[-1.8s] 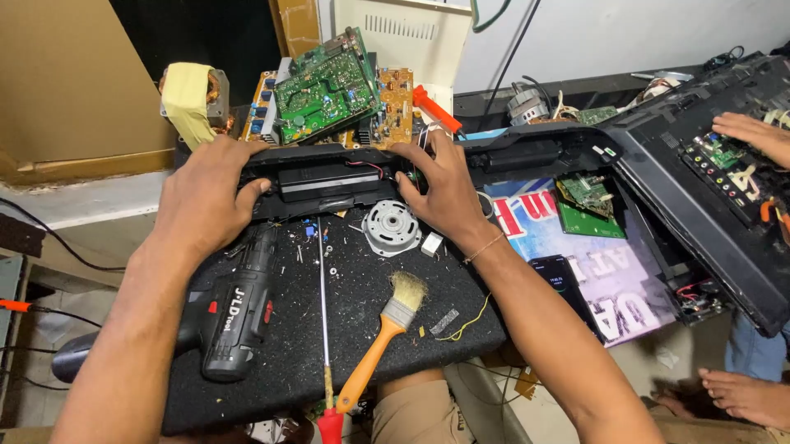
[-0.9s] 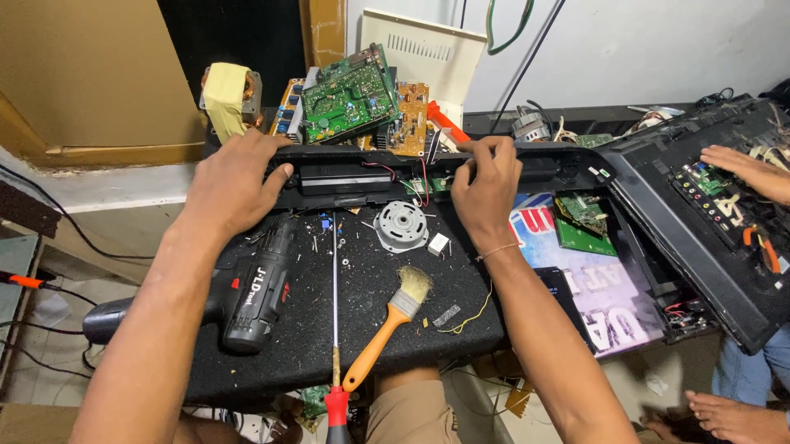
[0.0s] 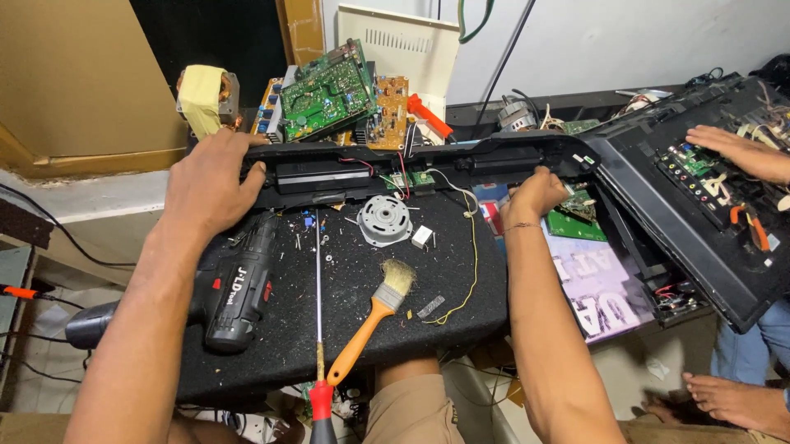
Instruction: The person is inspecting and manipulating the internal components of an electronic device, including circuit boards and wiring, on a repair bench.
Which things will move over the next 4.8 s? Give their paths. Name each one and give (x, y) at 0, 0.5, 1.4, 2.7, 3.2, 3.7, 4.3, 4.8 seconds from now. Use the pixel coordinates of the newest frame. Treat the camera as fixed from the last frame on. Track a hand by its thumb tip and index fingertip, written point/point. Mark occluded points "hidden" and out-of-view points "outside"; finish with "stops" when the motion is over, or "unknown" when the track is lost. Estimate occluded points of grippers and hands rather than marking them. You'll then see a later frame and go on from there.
long black plastic housing: (402, 164) (395, 166) (364, 173) (316, 176) (317, 173) (319, 172) stops
left hand: (261, 168)/(262, 144) (255, 170)/(258, 149) (204, 162)/(208, 153) (166, 165)/(148, 143) (175, 163)/(157, 114) (264, 171)/(257, 176) (319, 192)/(321, 192) (315, 194)/(315, 188)
right hand: (538, 171)/(544, 174) (534, 171)/(541, 173) (508, 176)/(520, 180) (537, 128)/(543, 113) (441, 128)/(437, 130) stops

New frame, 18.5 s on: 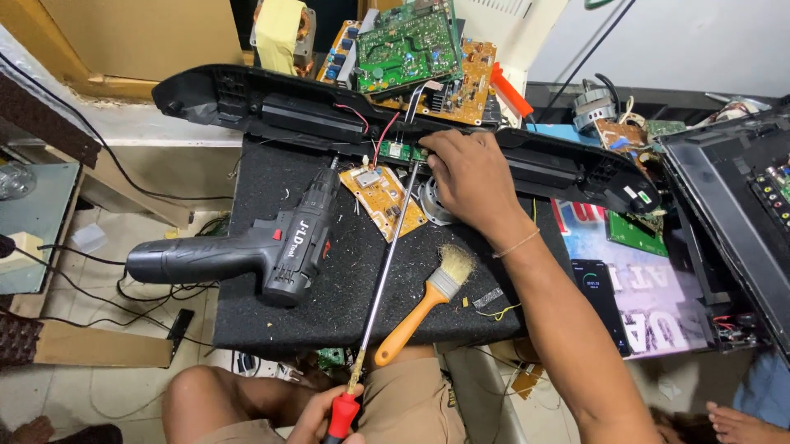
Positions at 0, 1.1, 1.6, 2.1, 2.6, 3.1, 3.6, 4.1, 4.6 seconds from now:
long screwdriver with red and black handle: hidden (389, 265) (418, 278) stops
right hand: (430, 159)/(420, 141) (413, 175)/(413, 139) (453, 109)/(455, 103) (443, 116)/(456, 123) (444, 115)/(462, 122) (441, 117)/(462, 122) (444, 116)/(466, 124) (443, 115)/(465, 123) (438, 116)/(460, 125)

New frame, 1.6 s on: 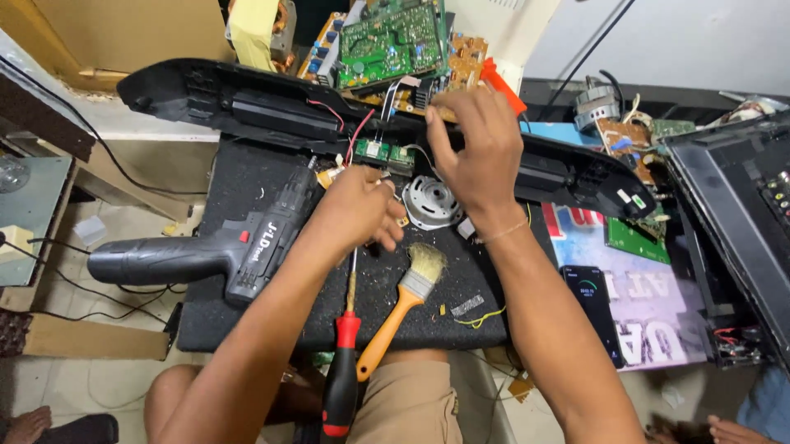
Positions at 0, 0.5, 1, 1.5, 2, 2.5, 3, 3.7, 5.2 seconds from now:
long screwdriver with red and black handle: (352, 281) (352, 281) (352, 281) (352, 281) (352, 281) (352, 281) (352, 281) (333, 275) hidden
left hand: (390, 182)/(380, 174) (401, 165)/(405, 173) (397, 174)/(408, 174) (400, 167)/(409, 161) (397, 183)/(403, 168) (400, 183)/(403, 169) (356, 275)/(360, 234) (323, 380)/(305, 315) unknown
right hand: (428, 109)/(430, 103) (420, 116)/(436, 123) (421, 115)/(443, 122) (419, 116)/(443, 122) (421, 116)/(446, 124) (419, 114)/(445, 124) (416, 116)/(440, 126) (406, 120)/(433, 126) (411, 121)/(438, 127)

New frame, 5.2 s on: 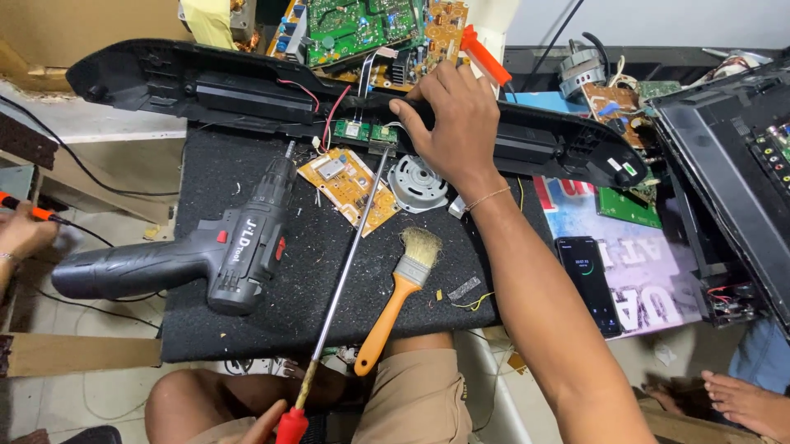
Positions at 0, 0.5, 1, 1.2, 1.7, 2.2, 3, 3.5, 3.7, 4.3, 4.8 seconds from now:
right hand: (389, 99)/(418, 103) (389, 100)/(416, 103) (388, 98)/(417, 104) (389, 99)/(417, 103) (390, 98)/(419, 103) (390, 100)/(419, 105) (388, 97)/(420, 102) (391, 104)/(417, 102) (394, 109)/(418, 102) (380, 135)/(417, 99) (382, 139)/(410, 95)

